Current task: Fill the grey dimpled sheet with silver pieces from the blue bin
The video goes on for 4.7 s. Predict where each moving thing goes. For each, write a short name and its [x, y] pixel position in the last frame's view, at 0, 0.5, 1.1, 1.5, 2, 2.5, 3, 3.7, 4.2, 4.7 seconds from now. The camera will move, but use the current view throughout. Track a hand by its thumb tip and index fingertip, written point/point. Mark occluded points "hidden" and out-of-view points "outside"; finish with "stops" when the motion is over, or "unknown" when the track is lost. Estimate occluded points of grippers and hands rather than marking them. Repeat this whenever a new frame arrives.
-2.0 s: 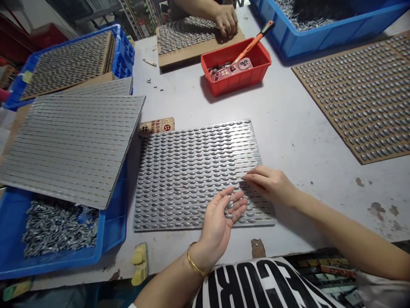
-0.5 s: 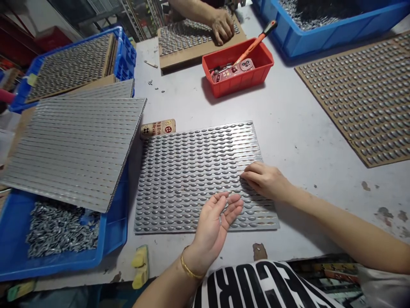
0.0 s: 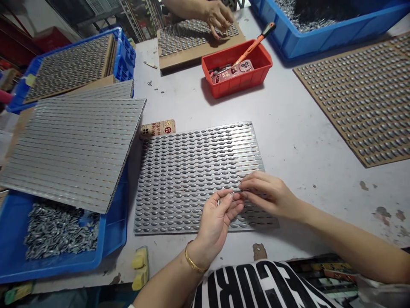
small handful of silver pieces: [224, 201] [233, 209] [227, 206] [225, 204] [222, 202] [219, 199] [215, 195] [208, 190] [224, 194] [225, 190]
left hand: [233, 195]/[231, 192] [237, 192]/[240, 190] [230, 192]/[230, 192] [232, 188]/[233, 186] [234, 180]/[238, 183] [225, 187]/[224, 183] [231, 179]/[234, 173] [209, 178]/[216, 176] [224, 184]/[226, 185] [226, 178]/[228, 181]
right hand: [248, 194]/[240, 192] [248, 195]/[237, 193] [244, 170]/[241, 173] [245, 172]/[241, 174] [249, 186]/[240, 185] [246, 168]/[240, 170] [237, 186]/[227, 182] [256, 163]/[250, 164] [246, 163]/[240, 165] [246, 162]/[240, 165]

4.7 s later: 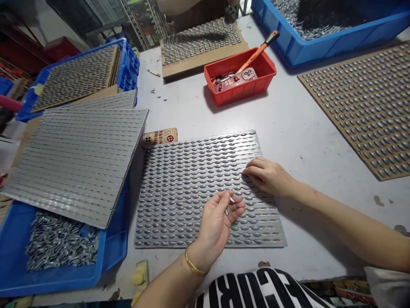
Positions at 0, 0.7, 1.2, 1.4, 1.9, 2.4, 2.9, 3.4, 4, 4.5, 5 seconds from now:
small handful of silver pieces: [229, 205] [228, 205] [233, 205] [231, 204] [235, 202] [219, 205] [227, 204] [229, 198] [215, 192] [229, 192] [230, 187]
left hand: [231, 193]/[233, 195] [231, 191]/[234, 185] [235, 189]/[235, 195] [233, 187]/[232, 191] [234, 185]/[241, 186] [221, 196]/[223, 185] [229, 192]/[228, 188] [232, 186]/[231, 180] [219, 185]/[218, 173] [228, 190]/[227, 186] [231, 186]/[232, 179]
right hand: [251, 174]/[245, 176] [251, 172]/[244, 172] [248, 168]/[244, 172] [249, 171]/[243, 171] [246, 191]/[236, 189] [252, 166]/[248, 167] [248, 164]/[241, 167] [242, 184]/[232, 179] [257, 170]/[252, 172] [244, 160]/[240, 162] [243, 176]/[234, 170]

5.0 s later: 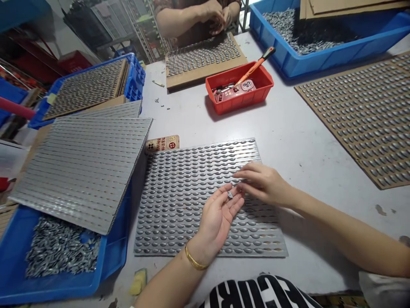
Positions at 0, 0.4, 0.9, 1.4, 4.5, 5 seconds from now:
right hand: [242, 183]/[234, 177] [245, 188]/[239, 188] [245, 163]/[238, 166] [245, 163]/[237, 164] [251, 155]/[250, 157] [235, 178]/[230, 175]

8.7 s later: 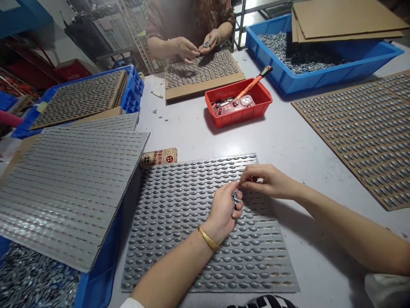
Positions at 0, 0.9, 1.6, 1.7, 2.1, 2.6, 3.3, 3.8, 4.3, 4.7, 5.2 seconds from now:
large handful of silver pieces: [236, 198] [234, 199] [240, 203] [228, 196] [220, 204] [217, 202] [226, 201] [229, 202] [236, 206] [237, 209] [240, 214]
oval silver piece: hidden hidden [247, 179] [260, 167] [240, 163] [239, 163] hidden hidden hidden hidden hidden
left hand: [238, 183]/[240, 186] [239, 179]/[241, 187] [241, 179]/[245, 189] [229, 174]/[236, 183] [221, 185]/[228, 190] [217, 185]/[222, 188] [223, 186]/[226, 185] [224, 187]/[230, 187] [233, 192]/[240, 190] [236, 195]/[240, 193] [243, 198]/[246, 196]
right hand: [244, 182]/[242, 184] [243, 167]/[238, 168] [255, 176]/[252, 174] [259, 169]/[257, 167] [242, 162]/[239, 164] [242, 162]/[238, 164] [240, 213]/[228, 209] [248, 211]/[237, 210] [258, 217]/[242, 221] [257, 176]/[253, 177] [246, 160]/[243, 162]

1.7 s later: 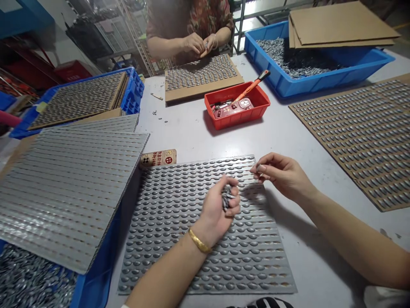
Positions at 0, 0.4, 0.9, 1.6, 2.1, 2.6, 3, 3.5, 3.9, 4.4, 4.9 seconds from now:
large handful of silver pieces: [226, 197] [218, 205] [216, 203] [224, 202] [228, 203] [234, 207] [236, 210] [239, 215] [238, 216] [239, 205] [242, 204]
oval silver piece: [258, 169] [238, 164] [238, 164] hidden hidden hidden hidden hidden hidden hidden hidden
left hand: [227, 175]/[235, 184] [220, 186]/[227, 191] [216, 186]/[220, 189] [221, 187]/[225, 186] [223, 188]/[229, 188] [232, 193]/[239, 191] [235, 196]/[239, 194] [242, 199]/[245, 197] [244, 202]/[241, 196] [248, 194]/[242, 191] [253, 193]/[245, 191]
right hand: [257, 170]/[255, 168] [241, 163]/[238, 165] [241, 163]/[236, 165] [238, 213]/[227, 209] [246, 211]/[236, 211] [256, 217]/[241, 221] [255, 177]/[251, 178] [245, 161]/[242, 164] [248, 163]/[242, 166] [257, 185]/[250, 183] [256, 194]/[249, 195]

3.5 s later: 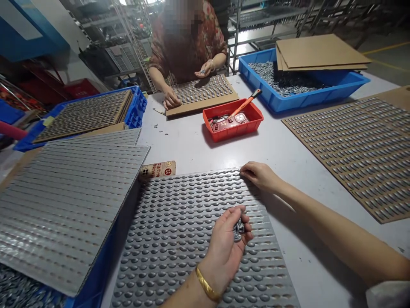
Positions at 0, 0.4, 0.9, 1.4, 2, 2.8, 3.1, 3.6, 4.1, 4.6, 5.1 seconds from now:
large handful of silver pieces: [238, 228] [237, 229] [238, 218] [241, 217] [237, 222] [238, 225] [235, 221] [237, 220] [235, 221] [235, 224] [232, 225]
left hand: [241, 211]/[244, 209] [242, 214]/[240, 209] [247, 207]/[241, 203] [251, 205]/[244, 203] [238, 209]/[241, 204] [242, 211]/[242, 205] [245, 208]/[241, 206] [245, 207]/[243, 206] [235, 209]/[238, 203] [238, 210]/[238, 207] [235, 210]/[236, 207]
right hand: [243, 173]/[241, 175] [246, 175]/[240, 177] [255, 197]/[249, 195] [254, 206]/[248, 208] [252, 182]/[247, 182] [251, 179]/[242, 180] [249, 204]/[243, 201] [250, 207]/[243, 206] [253, 187]/[247, 187] [249, 183]/[243, 184] [240, 172]/[238, 176]

